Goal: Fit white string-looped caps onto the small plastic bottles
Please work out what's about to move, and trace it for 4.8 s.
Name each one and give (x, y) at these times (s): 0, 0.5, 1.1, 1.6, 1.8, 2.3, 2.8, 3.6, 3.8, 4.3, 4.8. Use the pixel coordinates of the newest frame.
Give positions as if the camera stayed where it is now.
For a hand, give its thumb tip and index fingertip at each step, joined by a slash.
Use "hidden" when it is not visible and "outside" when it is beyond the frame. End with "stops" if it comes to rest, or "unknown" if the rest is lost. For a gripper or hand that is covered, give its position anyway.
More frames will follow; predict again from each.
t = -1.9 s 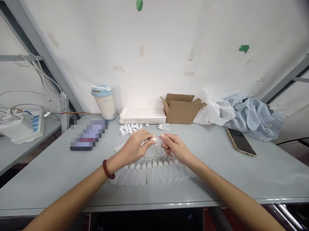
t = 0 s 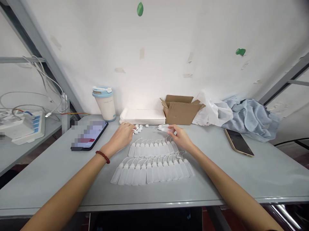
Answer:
small translucent plastic bottle: (174, 147) (174, 147) (174, 147) (174, 147) (175, 148) (177, 132) (158, 139) (158, 139) (157, 139) (160, 141) (162, 141)
small white cap: hidden hidden hidden hidden hidden (142, 133) (152, 137) (153, 138) (152, 138) (155, 141) (156, 141)
left hand: (133, 130)/(137, 130) (136, 135)/(140, 137) (136, 135)/(139, 135) (137, 135)/(140, 135) (139, 135)/(141, 134) (142, 134)/(144, 132) (154, 138)/(157, 139) (154, 138)/(155, 143) (154, 137)/(150, 147) (155, 140)/(153, 147) (156, 143)/(159, 142)
right hand: (169, 132)/(168, 129) (170, 133)/(168, 130) (172, 132)/(169, 132) (175, 144)/(182, 146) (175, 146)/(184, 144) (175, 133)/(178, 136) (161, 141)/(157, 144) (160, 137)/(154, 138) (160, 140)/(155, 137) (161, 136)/(161, 145) (162, 132)/(158, 141)

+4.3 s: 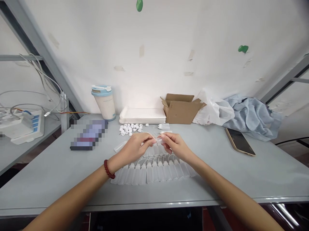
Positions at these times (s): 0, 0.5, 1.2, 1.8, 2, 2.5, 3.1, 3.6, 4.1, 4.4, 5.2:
left hand: (155, 139)/(154, 146) (157, 142)/(159, 142) (157, 135)/(149, 149) (159, 141)/(159, 140) (158, 139)/(157, 143) (158, 141)/(156, 145) (157, 144)/(157, 145) (159, 144)/(153, 154) (156, 146)/(153, 150) (157, 141)/(151, 155) (159, 148)/(154, 148)
right hand: (161, 135)/(162, 144) (162, 132)/(159, 140) (157, 142)/(154, 140) (162, 134)/(164, 147) (163, 133)/(168, 148) (161, 135)/(165, 149) (161, 134)/(169, 146) (160, 141)/(158, 144) (159, 137)/(168, 147) (159, 140)/(158, 146) (159, 135)/(169, 145)

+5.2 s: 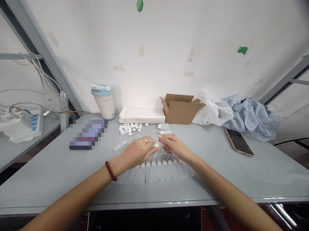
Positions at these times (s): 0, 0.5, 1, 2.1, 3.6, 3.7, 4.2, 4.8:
small translucent plastic bottle: (161, 144) (169, 128) (166, 129) stops
small translucent plastic bottle: hidden (169, 147) (169, 147) (169, 147) (157, 139) stops
small white cap: (157, 144) (164, 127) (161, 128) (161, 129) hidden hidden hidden hidden
small white cap: hidden hidden hidden (140, 131) (152, 137) stops
left hand: (158, 148)/(153, 148) (128, 134)/(132, 137) (127, 135)/(132, 137) (142, 133)/(142, 130) (154, 138)/(153, 137) (154, 138)/(153, 137) (154, 136)/(152, 141) (156, 139)/(154, 138)
right hand: (159, 135)/(168, 145) (171, 129)/(169, 127) (168, 130)/(164, 127) (170, 146)/(179, 147) (160, 138)/(158, 145) (160, 137)/(155, 142) (160, 136)/(158, 137) (163, 132)/(161, 137)

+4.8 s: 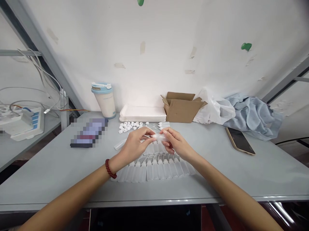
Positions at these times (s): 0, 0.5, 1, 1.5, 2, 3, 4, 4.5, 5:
small translucent plastic bottle: (160, 137) (161, 138) (160, 136) (160, 137) (159, 139) (160, 138) (167, 128) (168, 129) (167, 132)
small white cap: (154, 136) (155, 137) (155, 136) (155, 138) (153, 140) (155, 138) (162, 127) (163, 128) (162, 132)
left hand: (157, 138)/(155, 136) (158, 140)/(158, 143) (157, 135)/(155, 143) (157, 139)/(154, 144) (158, 142)/(151, 152) (158, 137)/(154, 149) (139, 129)/(142, 129) (136, 133)/(142, 135) unknown
right hand: (164, 130)/(162, 135) (162, 131)/(163, 135) (161, 135)/(160, 133) (163, 132)/(162, 138) (161, 135)/(160, 137) (161, 140)/(157, 143) (171, 124)/(170, 127) (170, 127)/(166, 124) (170, 127)/(167, 125)

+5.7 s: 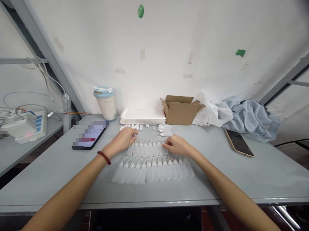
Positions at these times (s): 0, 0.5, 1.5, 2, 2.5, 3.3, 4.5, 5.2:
small translucent plastic bottle: (164, 149) (164, 148) (162, 141) (159, 143) stops
small white cap: (136, 134) (135, 135) (147, 137) (154, 136) (154, 139) stops
left hand: (136, 137)/(138, 136) (133, 138)/(135, 139) (149, 135)/(146, 135) (155, 136)/(153, 136) (156, 138)/(153, 137) (154, 139)/(153, 145) (155, 138)/(156, 142) (155, 141)/(153, 145)
right hand: (164, 145)/(173, 149) (163, 145)/(173, 147) (161, 142)/(166, 143) (158, 146)/(161, 146) (158, 144)/(161, 144) (160, 143)/(157, 140) stops

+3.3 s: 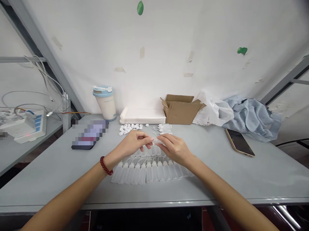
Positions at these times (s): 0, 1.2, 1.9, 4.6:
small translucent plastic bottle: (158, 141) (158, 140) (158, 140) (154, 134)
small white cap: (153, 141) (153, 138) (152, 139) (149, 135)
left hand: (154, 139)/(153, 145) (155, 138)/(156, 142) (154, 140)/(153, 145) (152, 134)/(152, 137)

